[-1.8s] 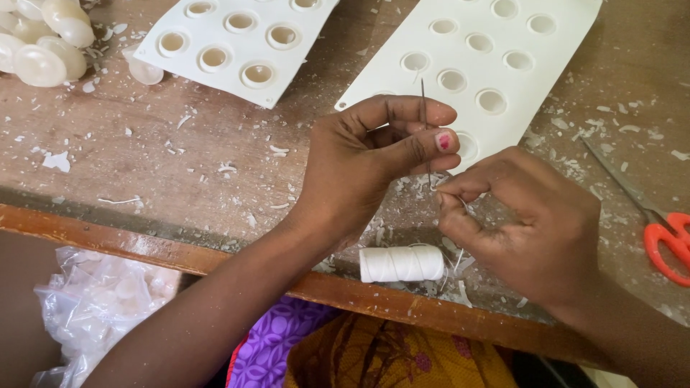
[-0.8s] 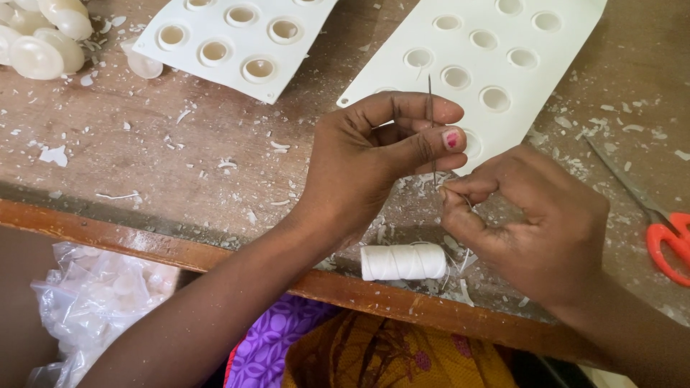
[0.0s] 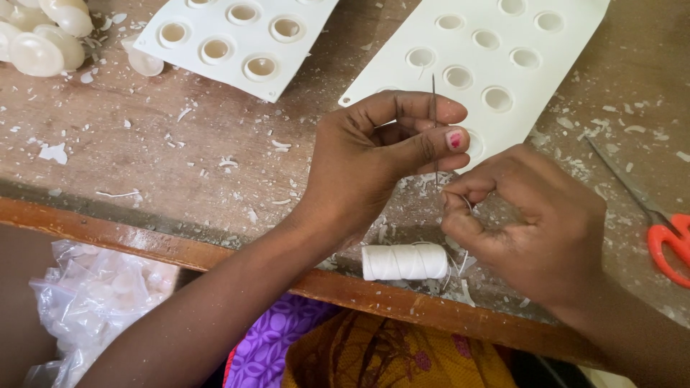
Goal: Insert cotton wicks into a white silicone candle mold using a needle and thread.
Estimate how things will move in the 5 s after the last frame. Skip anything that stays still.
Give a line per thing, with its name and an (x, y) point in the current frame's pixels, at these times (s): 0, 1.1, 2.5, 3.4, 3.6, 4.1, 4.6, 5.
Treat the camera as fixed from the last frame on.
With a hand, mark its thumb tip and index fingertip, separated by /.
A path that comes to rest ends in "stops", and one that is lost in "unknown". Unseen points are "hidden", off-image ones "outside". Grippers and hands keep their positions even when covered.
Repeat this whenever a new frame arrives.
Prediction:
white cotton wick thread: (467, 203) (464, 202) (463, 200) (434, 216) stops
left hand: (446, 139)/(454, 117) (448, 141)/(455, 118) (448, 141)/(456, 116) (446, 138)/(456, 114) (447, 140)/(457, 114) (447, 139)/(455, 115) (436, 128)/(444, 110) (435, 128)/(444, 112)
right hand: (445, 198)/(461, 195) (448, 193)/(457, 188) (446, 191)/(457, 186) (454, 191)/(454, 177) (455, 192)/(455, 179) (465, 187)/(467, 177) (474, 175)/(474, 170) (469, 176)/(464, 168)

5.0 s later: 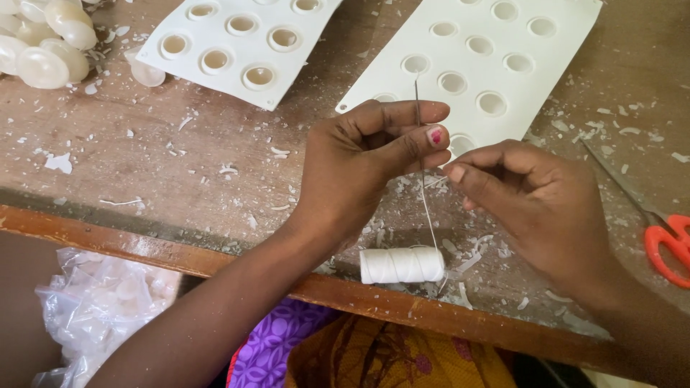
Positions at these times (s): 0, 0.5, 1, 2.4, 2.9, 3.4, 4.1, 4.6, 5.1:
long metal needle: (419, 133) (430, 138) (497, 98) (567, 82) (536, 97) (446, 161) (453, 160) (455, 148) (488, 123)
empty white silicone mold: (475, 54) (475, 54) (475, 54) (472, 47) (471, 38) (481, 49) (486, 57) (482, 53) (495, 65)
white cotton wick thread: (429, 218) (419, 219) (468, 213) (487, 186) (487, 209) (458, 231) (459, 231) (468, 230) (484, 213)
left hand: (425, 135)/(433, 120) (440, 147)/(443, 126) (456, 176)/(439, 176) (440, 148)/(427, 136) (445, 108)/(450, 70) (417, 47)/(417, 33) (429, 125)/(428, 59) (444, 116)/(450, 60) (453, 136)/(463, 90)
right hand: (459, 181)/(455, 174) (444, 190)/(441, 182) (477, 151)/(470, 144) (564, 105)/(557, 103) (540, 134)/(535, 135) (455, 192)/(460, 195) (461, 184)/(456, 185) (461, 168)/(456, 166) (493, 136)/(486, 135)

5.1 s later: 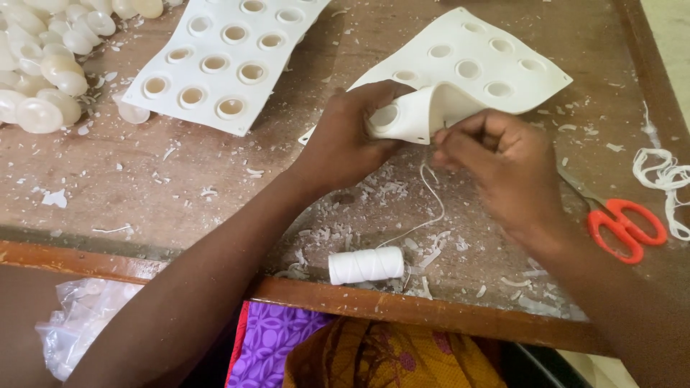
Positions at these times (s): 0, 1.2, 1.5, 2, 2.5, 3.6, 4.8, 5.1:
long metal needle: (443, 129) (605, 57) hidden hidden hidden hidden hidden hidden
empty white silicone mold: (447, 78) (452, 88) (456, 81) (455, 85) (456, 85) (472, 81) (468, 80) (467, 79)
orange-handled scissors: (595, 205) (595, 205) (595, 205) (595, 205) (595, 205) (605, 211) (479, 169) (472, 165)
white cotton wick thread: (440, 210) (418, 207) (391, 190) (418, 205) (423, 214) (407, 202) stops
left hand: (413, 144)/(418, 102) (418, 166)/(429, 123) (411, 116)/(402, 99) (417, 165)/(426, 108) (417, 160)/(434, 112) (423, 146)/(423, 76) (426, 139)/(422, 84) (427, 141)/(421, 89)
right hand: (449, 141)/(444, 140) (612, 57)/(614, 50) (461, 139)/(456, 148) (434, 162)/(422, 160) (438, 169)/(424, 169) (619, 246)/(627, 213) (505, 193)/(515, 165) (497, 183)/(503, 165)

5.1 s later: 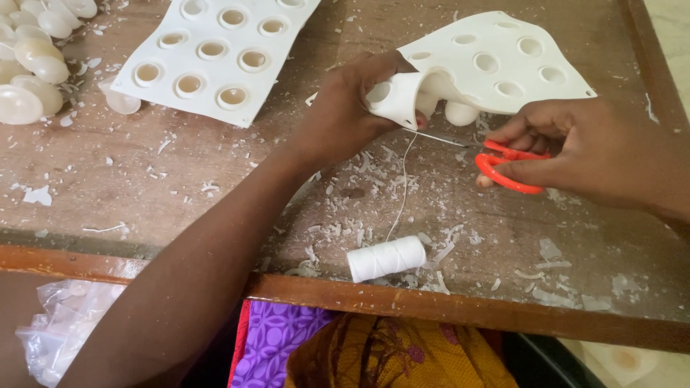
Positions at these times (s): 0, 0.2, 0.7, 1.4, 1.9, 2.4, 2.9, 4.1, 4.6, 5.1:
long metal needle: hidden hidden hidden hidden (523, 118) (571, 84) (482, 145) (484, 147) (496, 140) (495, 136)
orange-handled scissors: (478, 149) (476, 151) (510, 166) (678, 203) stops
white cotton wick thread: (405, 189) (405, 189) (405, 189) (405, 189) (405, 189) (403, 199) (401, 209) (391, 209) (394, 206) (394, 200)
left hand: (426, 128)/(420, 75) (426, 128)/(419, 78) (424, 118)/(415, 67) (395, 130)/(404, 101) (374, 46)/(383, 37) (485, 193)/(491, 182) (411, 191)/(390, 200) (400, 143)/(387, 149) (396, 143)/(379, 142) (411, 150)/(396, 151)
right hand: (494, 171)/(499, 153) (490, 171)/(499, 154) (534, 185)/(534, 161) (529, 242)/(533, 225) (542, 153)/(534, 145) (581, 114)/(568, 103) (501, 178)/(479, 175) (499, 177)/(477, 169) (508, 172)/(486, 165) (512, 170)/(488, 159)

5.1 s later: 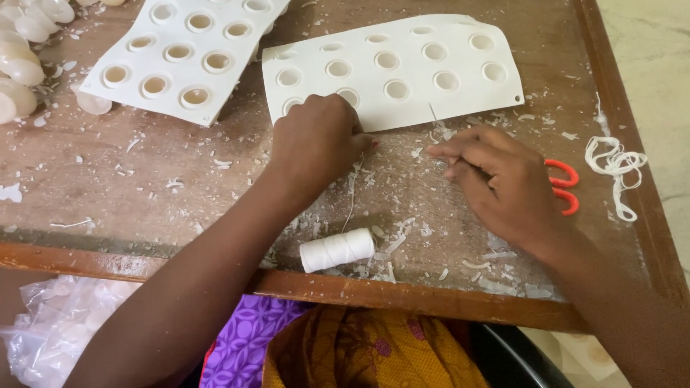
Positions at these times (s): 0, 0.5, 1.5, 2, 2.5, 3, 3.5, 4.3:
long metal needle: (442, 131) (461, 126) (442, 140) (444, 166) (434, 166) (436, 164) (441, 153) (435, 173)
white cotton wick thread: (353, 194) (350, 218) (394, 197) (398, 197) (410, 204) (392, 209) (382, 200) (385, 202)
left hand: (368, 146)/(355, 148) (383, 139)/(372, 145) (405, 156)/(404, 159) (405, 151)/(407, 157) (415, 174)/(415, 177) (419, 179)/(418, 177) (407, 162)/(410, 155) (407, 159)/(412, 150)
right hand: (459, 164)/(436, 154) (459, 150)/(447, 137) (452, 158)/(443, 145) (443, 168)/(445, 157) (436, 178)/(434, 166) (435, 175)/(435, 162) (446, 164)/(440, 156) (434, 182)/(435, 177)

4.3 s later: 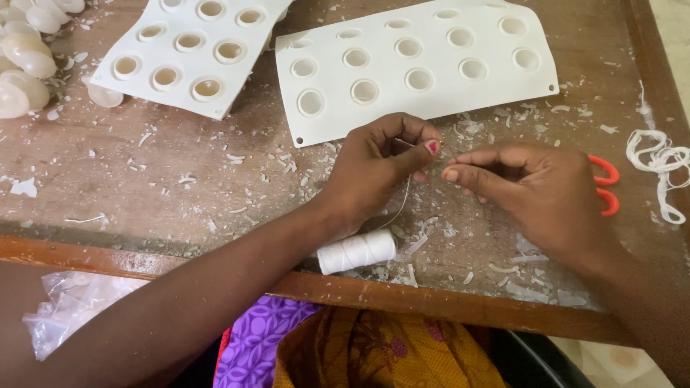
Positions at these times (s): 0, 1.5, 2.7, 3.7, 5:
long metal needle: (461, 167) (459, 168) (457, 167) (458, 165) (460, 106)
white cotton wick thread: (406, 197) (406, 198) (406, 198) (398, 197) (399, 180)
left hand: (432, 151)/(437, 142) (435, 152)/(441, 145) (436, 152)/(441, 146) (429, 152)/(428, 153) (395, 126)/(395, 132)
right hand: (460, 177)/(461, 171) (458, 179)/(458, 174) (458, 178)/(458, 172) (460, 174)/(463, 167) (448, 127)/(447, 101)

